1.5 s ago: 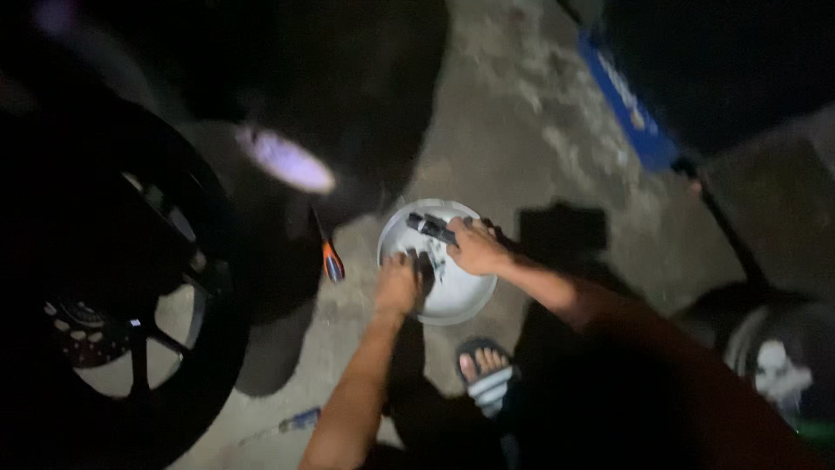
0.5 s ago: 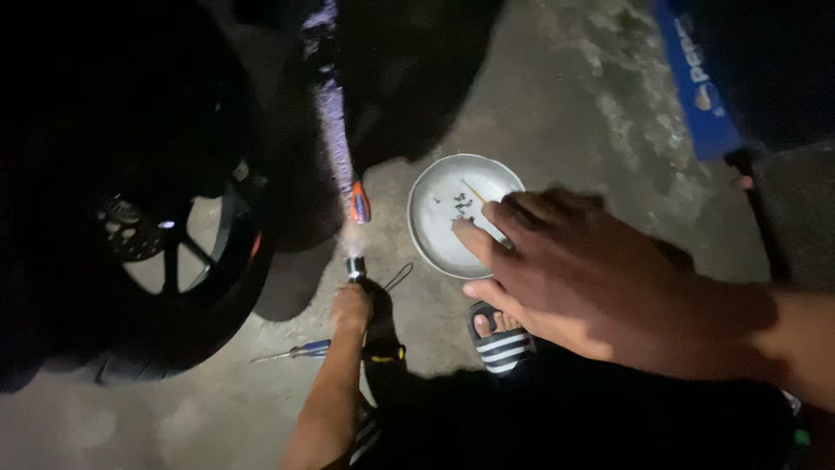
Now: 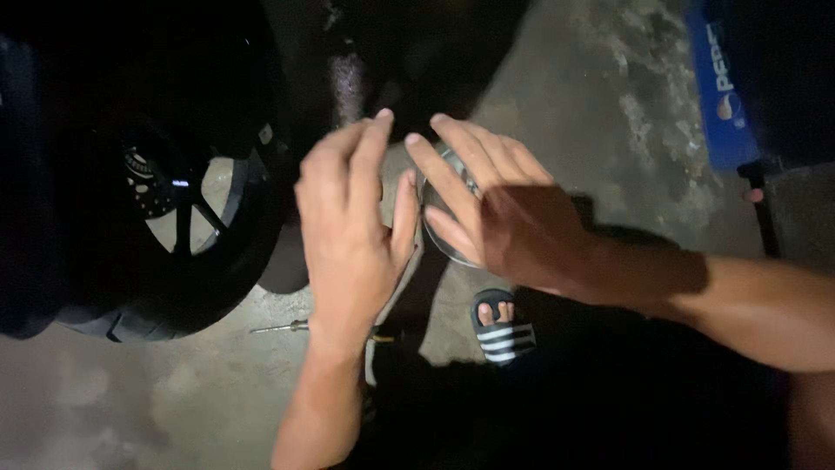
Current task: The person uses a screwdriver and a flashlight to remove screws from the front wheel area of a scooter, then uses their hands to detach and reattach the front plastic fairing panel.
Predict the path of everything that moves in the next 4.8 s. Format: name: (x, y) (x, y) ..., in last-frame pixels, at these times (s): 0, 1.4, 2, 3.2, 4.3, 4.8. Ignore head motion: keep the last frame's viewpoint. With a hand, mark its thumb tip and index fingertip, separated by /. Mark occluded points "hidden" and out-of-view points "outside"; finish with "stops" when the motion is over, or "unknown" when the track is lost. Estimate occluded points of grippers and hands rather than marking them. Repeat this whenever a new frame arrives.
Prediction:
left hand: (412, 182)/(383, 126) outside outside outside outside outside
right hand: (429, 221)/(411, 138) outside unknown

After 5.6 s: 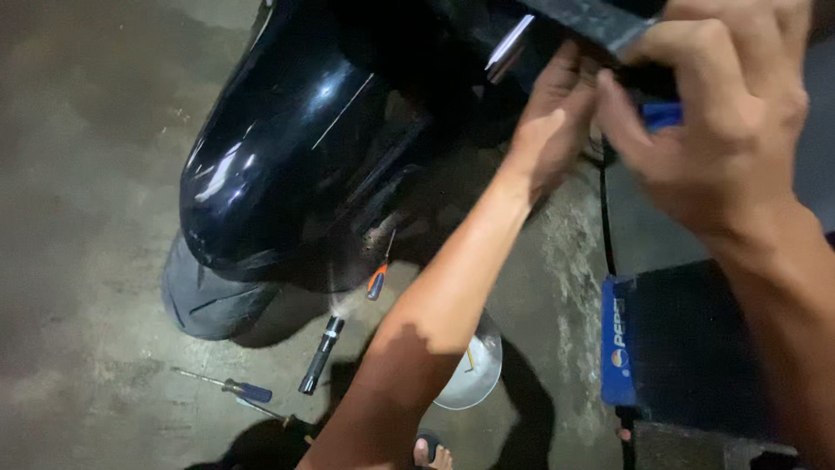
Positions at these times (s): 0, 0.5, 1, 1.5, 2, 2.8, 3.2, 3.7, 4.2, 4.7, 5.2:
black scooter front fairing with headlights: (607, 21) (607, 21) (607, 21) (607, 21) outside outside outside outside outside outside outside
left hand: (598, 79)/(607, 61) (571, 70)/(559, 16) outside outside outside outside outside outside outside outside outside
right hand: (657, 85)/(666, 68) (627, 73)/(646, 47) (643, 39)/(677, 19) (675, 35)/(720, 5) (666, 14)/outside outside outside/(640, 15) outside outside outside outside

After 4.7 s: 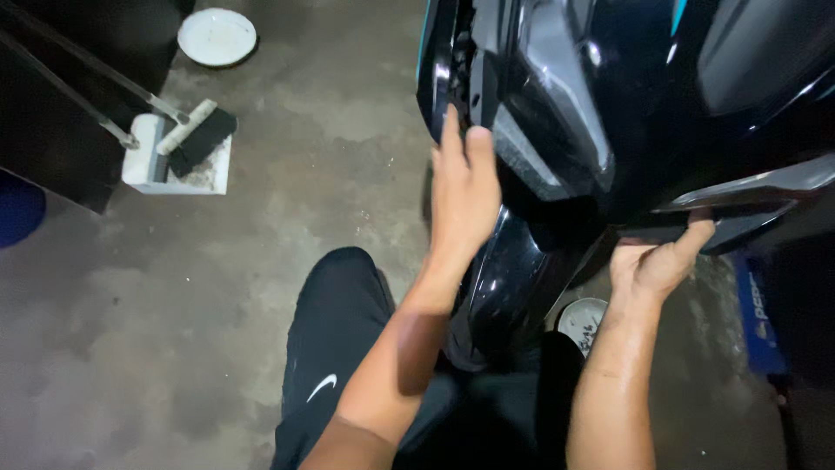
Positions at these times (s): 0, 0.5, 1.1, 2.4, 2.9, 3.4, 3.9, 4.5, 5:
black scooter front fairing with headlights: (652, 91) (682, 104) (703, 148) (702, 152) (711, 133) (698, 150) (626, 155) (557, 100) (557, 95)
left hand: (486, 136)/(449, 107) (460, 174)/(468, 153) (476, 112)/(494, 105) (481, 108)/(503, 101) (491, 118)/(505, 99) (486, 115)/(505, 100) (464, 114)/(511, 101) (484, 114)/(508, 99) (500, 116)/(521, 99)
right hand: (709, 207)/(694, 178) (711, 216)/(696, 185) (721, 227)/(701, 188) (729, 238)/(717, 201) (724, 245)/(711, 211) (719, 249)/(716, 208) (691, 239)/(693, 206) (716, 240)/(717, 212) (717, 253)/(696, 214)

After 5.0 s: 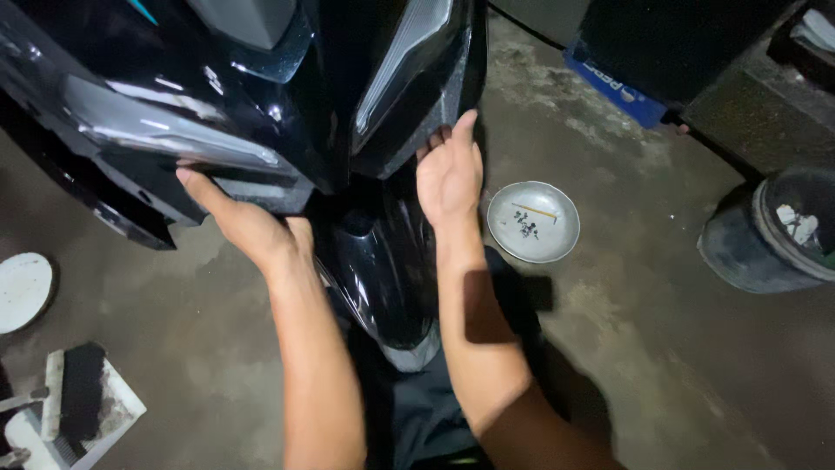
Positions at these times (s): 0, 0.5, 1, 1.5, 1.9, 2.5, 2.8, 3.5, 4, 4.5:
black scooter front fairing with headlights: (287, 78) (302, 85) (299, 108) (258, 118) (265, 118) (232, 83) (238, 87) (257, 95) (269, 80) (203, 46)
left hand: (183, 176)/(207, 135) (192, 180)/(215, 136) (199, 179)/(227, 147) (207, 171)/(245, 154) (188, 174)/(211, 154) (355, 208)/(297, 189) (352, 211)/(294, 197) (351, 205)/(304, 189) (346, 209)/(299, 188) (262, 188)/(162, 146)
right hand: (476, 113)/(441, 93) (483, 127)/(447, 122) (375, 136)/(362, 146) (334, 165)/(352, 210) (328, 186)/(371, 175) (360, 204)/(366, 117) (365, 201)/(382, 135) (387, 205)/(406, 128) (371, 195)/(380, 143) (383, 147)/(413, 75)

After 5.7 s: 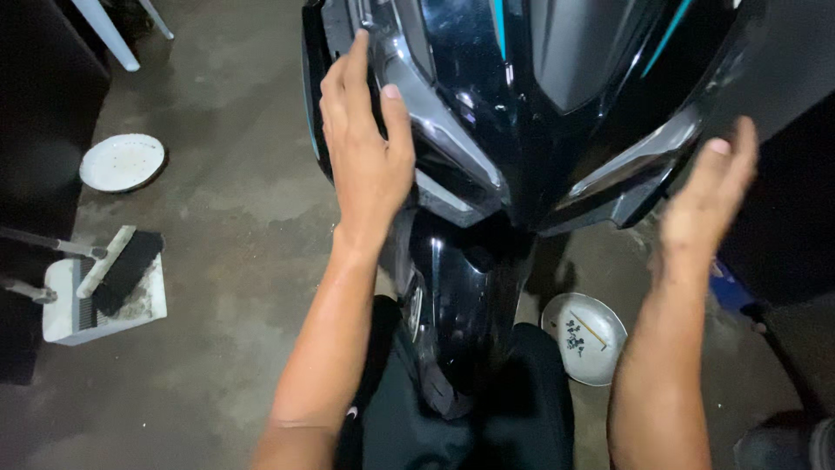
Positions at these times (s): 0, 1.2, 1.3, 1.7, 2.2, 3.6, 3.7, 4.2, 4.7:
black scooter front fairing with headlights: (555, 85) (549, 81) (549, 80) (571, 56) outside stops
left hand: (389, 95)/(363, 44) (320, 69)/(315, 32) (328, 71)/(315, 31) (364, 91)/(318, 33) (364, 242)/(345, 242) outside outside unknown
right hand: (720, 148)/(739, 121) (695, 160)/(715, 130) (694, 160)/(716, 131) (701, 156)/(729, 130) (661, 286)/(650, 284) outside outside unknown

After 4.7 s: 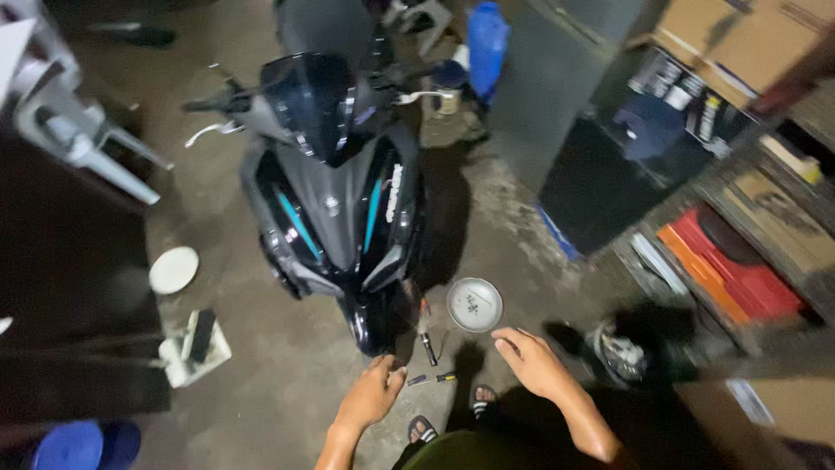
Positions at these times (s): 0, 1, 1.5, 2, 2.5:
left hand: (402, 370)/(394, 360) (397, 340)/(396, 331) (299, 290)/(322, 248) (337, 279)/(358, 272) (396, 393)/(395, 404)
right hand: (499, 343)/(496, 335) (468, 305)/(462, 297) (439, 217)/(401, 223) (434, 238)/(410, 242) (507, 289)/(497, 288)

